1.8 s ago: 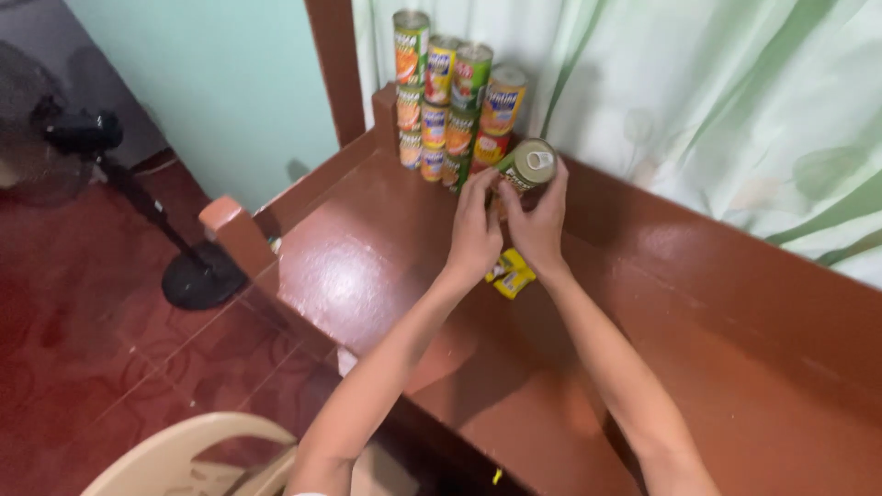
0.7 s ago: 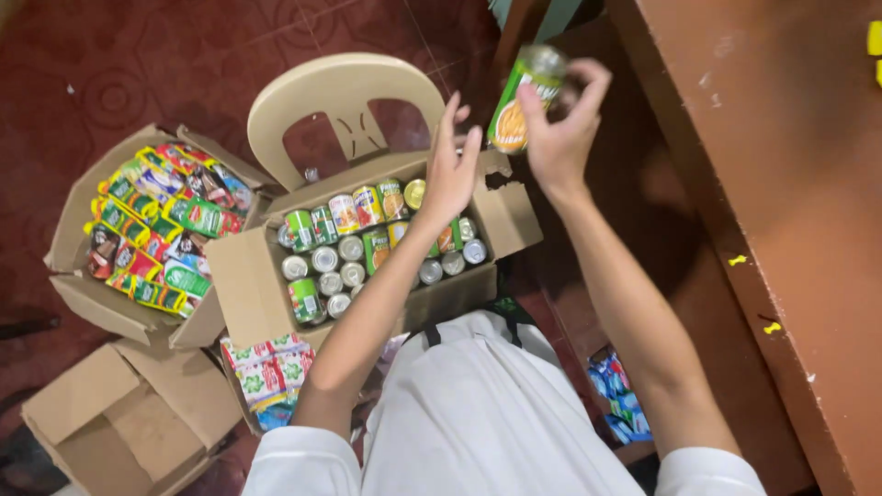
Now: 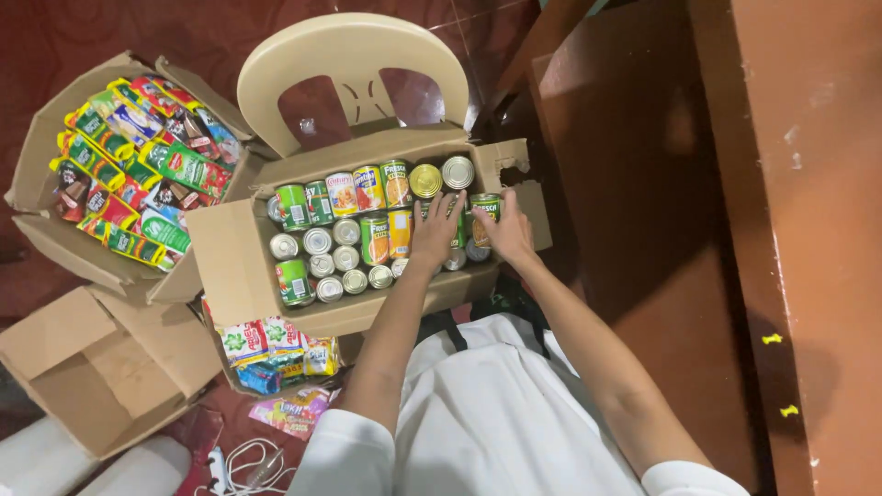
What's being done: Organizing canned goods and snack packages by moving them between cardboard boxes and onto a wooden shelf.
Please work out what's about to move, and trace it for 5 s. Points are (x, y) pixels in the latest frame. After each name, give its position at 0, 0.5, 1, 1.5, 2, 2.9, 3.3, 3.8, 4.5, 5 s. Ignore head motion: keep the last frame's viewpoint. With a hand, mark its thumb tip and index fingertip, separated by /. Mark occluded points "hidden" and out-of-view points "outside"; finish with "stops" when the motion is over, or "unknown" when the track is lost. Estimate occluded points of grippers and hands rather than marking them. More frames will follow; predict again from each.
green Fresca tuna can: (485, 220) (475, 214) (476, 213) (477, 210) (475, 214) (467, 213) (468, 208) (468, 208) (480, 221) (480, 221)
left hand: (450, 255)/(463, 191) (445, 242)/(456, 195) (449, 246)/(453, 195) (459, 247)/(456, 189) (462, 221)/(452, 188) (415, 238)/(393, 208) (415, 240)/(389, 210) (415, 242)/(388, 211) (397, 274)/(375, 239) (408, 284)/(387, 248)
right hand: (474, 209)/(501, 194) (465, 210)/(491, 196) (467, 210)/(493, 196) (465, 210)/(492, 194) (470, 201)/(489, 201) (452, 227)/(464, 200) (434, 241)/(436, 203) (436, 241)/(434, 200) (439, 265)/(440, 233) (442, 267)/(442, 236)

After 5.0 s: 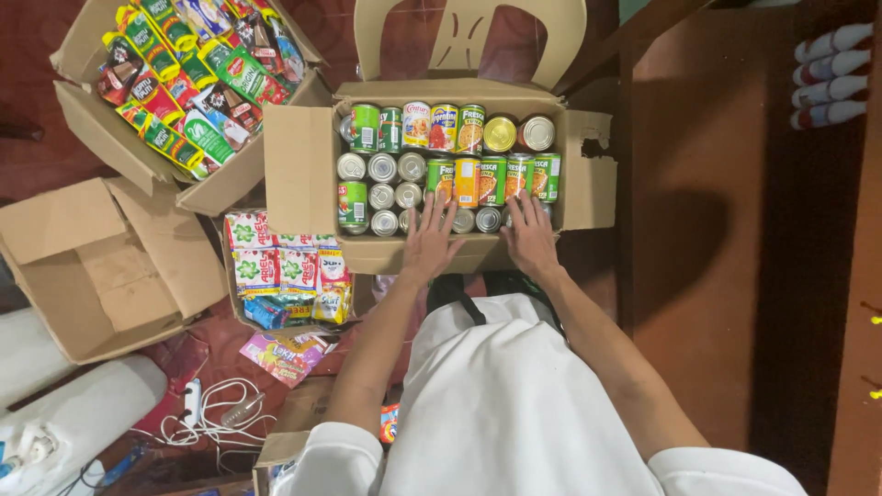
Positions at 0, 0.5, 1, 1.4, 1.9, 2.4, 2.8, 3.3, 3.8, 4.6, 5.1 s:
green Fresca tuna can: hidden hidden outside outside outside outside outside outside (666, 93) (407, 189) (392, 188)
left hand: (465, 240)/(452, 199) (532, 183)/(534, 156) (822, 135)/(826, 123) outside outside outside outside outside (650, 83)/(654, 38) (400, 199)/(384, 177) (397, 209)/(376, 190)
right hand: (503, 230)/(511, 197) (543, 171)/(557, 144) outside outside outside outside outside outside (673, 127)/(727, 52) (408, 179)/(420, 168) (396, 184)/(408, 176)

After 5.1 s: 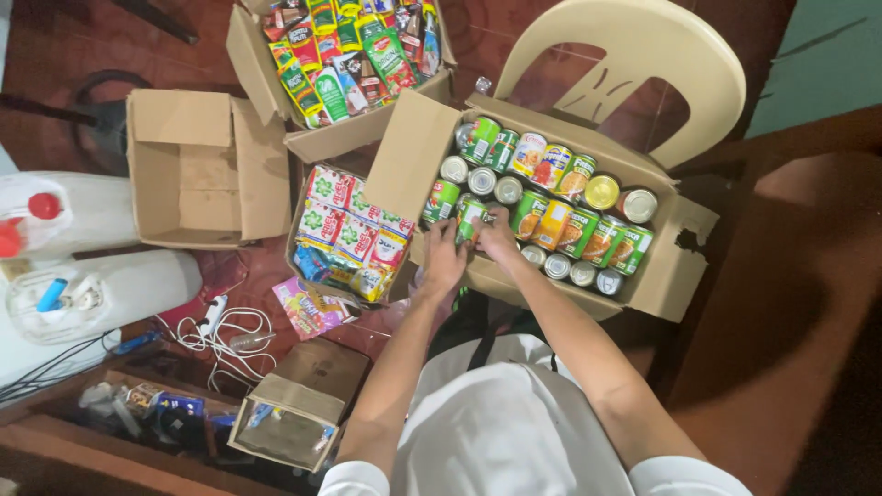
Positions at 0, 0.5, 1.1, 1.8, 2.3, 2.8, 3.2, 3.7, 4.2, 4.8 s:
green Fresca tuna can: (469, 220) (462, 211) (459, 212) (460, 211) (458, 201) stops
left hand: (466, 244)/(453, 218) (455, 236)/(447, 211) (455, 240)/(443, 215) (455, 243)/(444, 220) (507, 226)/(507, 217) outside outside outside outside outside
right hand: (473, 217)/(487, 212) (468, 224)/(477, 209) (467, 232)/(472, 215) (472, 238)/(473, 225) (519, 225)/(518, 214) outside outside outside outside outside

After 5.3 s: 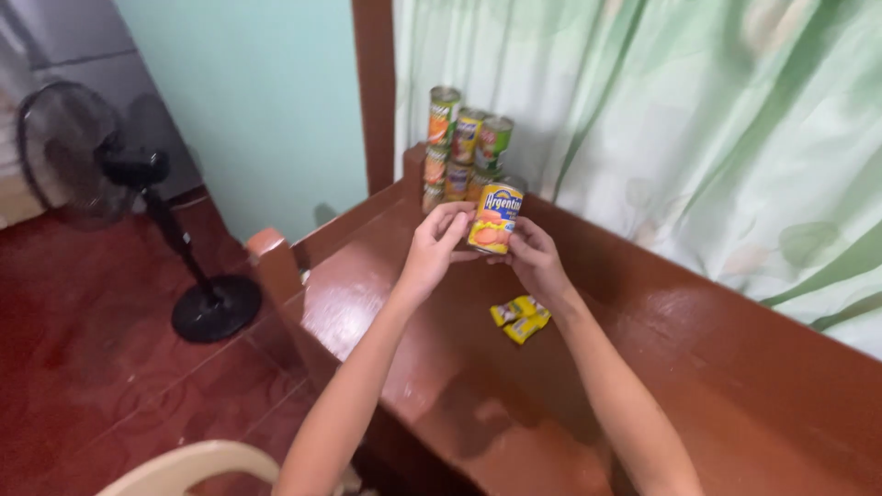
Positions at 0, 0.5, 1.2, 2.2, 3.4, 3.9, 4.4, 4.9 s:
yellow and blue Argentina can: (495, 216) (286, 391) outside outside outside stops
left hand: (462, 217)/(471, 207) (308, 354)/(311, 331) outside outside outside (303, 384)/(296, 394) (447, 276)/(439, 284) (484, 234)/(480, 228)
right hand: (512, 234)/(500, 217) (340, 341)/(328, 317) outside outside outside/(227, 493) (327, 354)/(336, 315) (487, 282)/(503, 257) (512, 240)/(522, 227)

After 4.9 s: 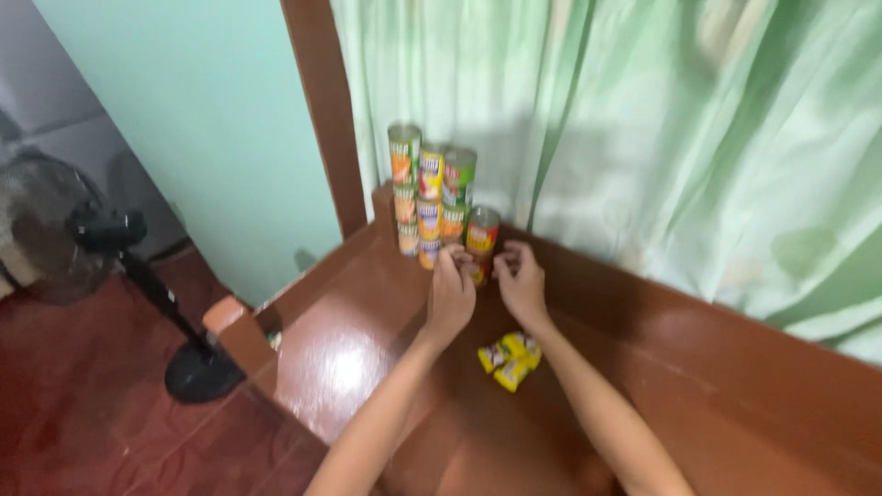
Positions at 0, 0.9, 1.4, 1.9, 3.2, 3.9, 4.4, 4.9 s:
small red and yellow CDO can: (481, 231) (477, 240) (343, 329) outside outside outside stops
left hand: (465, 258)/(460, 251) (463, 270)/(458, 244) (331, 356)/(333, 347) outside outside outside outside outside
right hand: (498, 257)/(506, 243) (465, 256)/(490, 232) (336, 349)/(352, 305) outside outside outside outside outside

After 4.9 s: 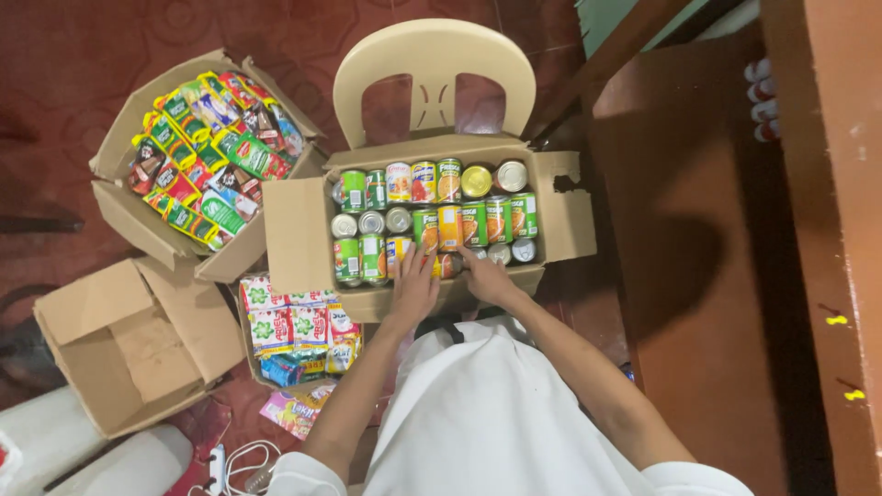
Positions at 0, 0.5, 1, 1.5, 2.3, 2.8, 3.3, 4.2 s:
small red and yellow CDO can: outside outside outside outside outside outside (870, 128) (482, 254)
left hand: (437, 281)/(432, 250) (580, 203)/(584, 182) outside outside outside outside (761, 131)/(769, 94) (459, 273)/(458, 258)
right hand: (468, 274)/(459, 244) (619, 193)/(613, 160) outside outside outside outside (815, 148)/(810, 128) (488, 267)/(478, 244)

